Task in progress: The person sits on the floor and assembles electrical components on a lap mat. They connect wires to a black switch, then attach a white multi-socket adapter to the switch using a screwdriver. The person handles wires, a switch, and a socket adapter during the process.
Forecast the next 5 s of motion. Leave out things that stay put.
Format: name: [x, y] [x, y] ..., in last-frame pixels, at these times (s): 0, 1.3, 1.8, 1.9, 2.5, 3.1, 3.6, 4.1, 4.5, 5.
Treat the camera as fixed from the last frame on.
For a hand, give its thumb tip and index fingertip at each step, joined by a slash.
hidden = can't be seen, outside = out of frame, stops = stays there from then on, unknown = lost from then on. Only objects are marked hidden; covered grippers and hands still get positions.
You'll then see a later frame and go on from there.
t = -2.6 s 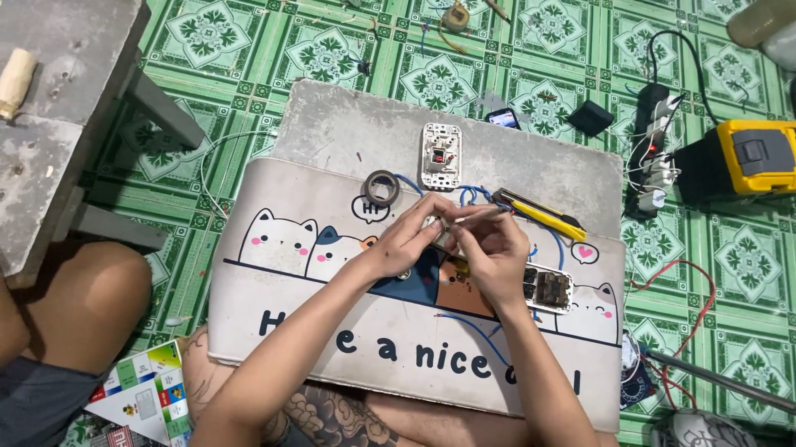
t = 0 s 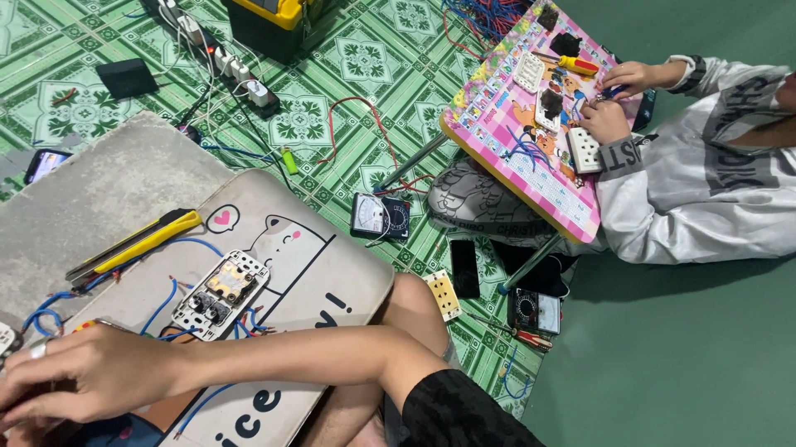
white multi-socket adapter: hidden outside outside [9, 429] outside outside outside stops
long thin gray metal tool: hidden outside outside [25, 323] [46, 276] [48, 306] [33, 328] [33, 331] [24, 328] [14, 359]
left hand: [39, 409]/[37, 382] outside outside outside outside outside outside outside outside outside
right hand: [63, 357]/[46, 347] outside outside [4, 371]/outside [28, 311]/[14, 306] [28, 326]/[2, 332] [12, 345]/outside [17, 347]/outside [2, 342]/outside outside

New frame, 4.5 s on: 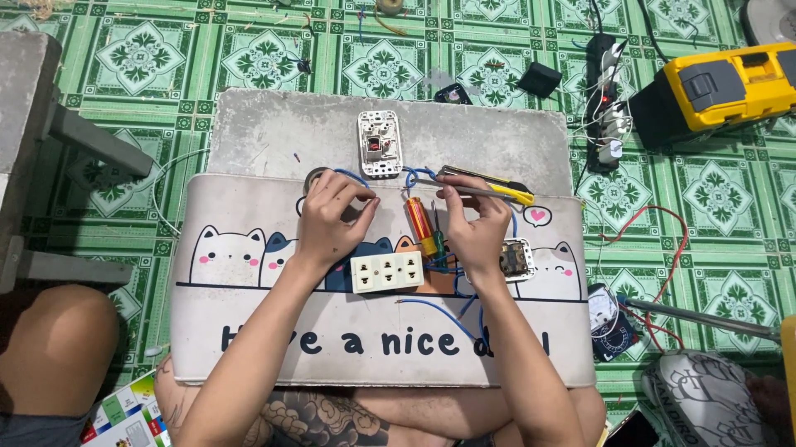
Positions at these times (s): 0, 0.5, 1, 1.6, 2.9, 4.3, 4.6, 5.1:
white multi-socket adapter: [387, 272] [387, 272] [387, 272] [387, 272] [397, 247] [394, 241] stops
long thin gray metal tool: [463, 189] [443, 198] [442, 201] [452, 192] [493, 193] [429, 216] [428, 203] [432, 202]
left hand: [377, 197]/[374, 198] [385, 202]/[386, 199] [384, 202]/[383, 202] [392, 213]/[394, 211] [401, 264]/[429, 215] [408, 254]/[421, 208] [407, 241]/[412, 219] [400, 256]/[407, 219]
right hand: [448, 185]/[441, 178] [427, 199]/[417, 192] [424, 204]/[415, 195] [436, 195]/[431, 188] [462, 195]/[464, 194] [414, 224]/[418, 221] [411, 217]/[412, 207] [415, 220]/[409, 210]

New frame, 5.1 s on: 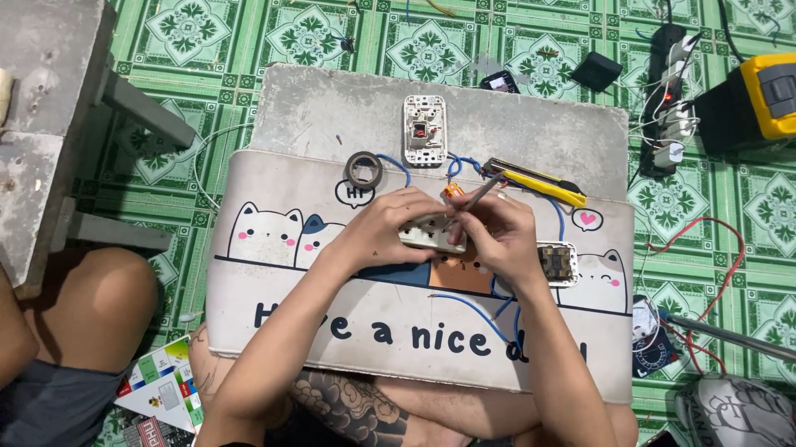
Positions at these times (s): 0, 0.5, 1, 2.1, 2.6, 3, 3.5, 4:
white multi-socket adapter: [432, 232] [432, 222] [445, 219] [437, 225] stops
long thin gray metal tool: [478, 197] [461, 208] [480, 198] [474, 202] [464, 202] [473, 201] hidden hidden
left hand: [438, 251]/[449, 214] [434, 241]/[446, 191] [433, 236]/[443, 187] [420, 238]/[432, 204] [450, 237]/[453, 216] stops
right hand: [457, 215]/[453, 204] [456, 218]/[455, 209] [470, 210]/[472, 197] [454, 219]/[460, 206] [453, 215]/[450, 206] [459, 211]/[462, 204] [452, 218]/[458, 197] [457, 213]/[459, 208]

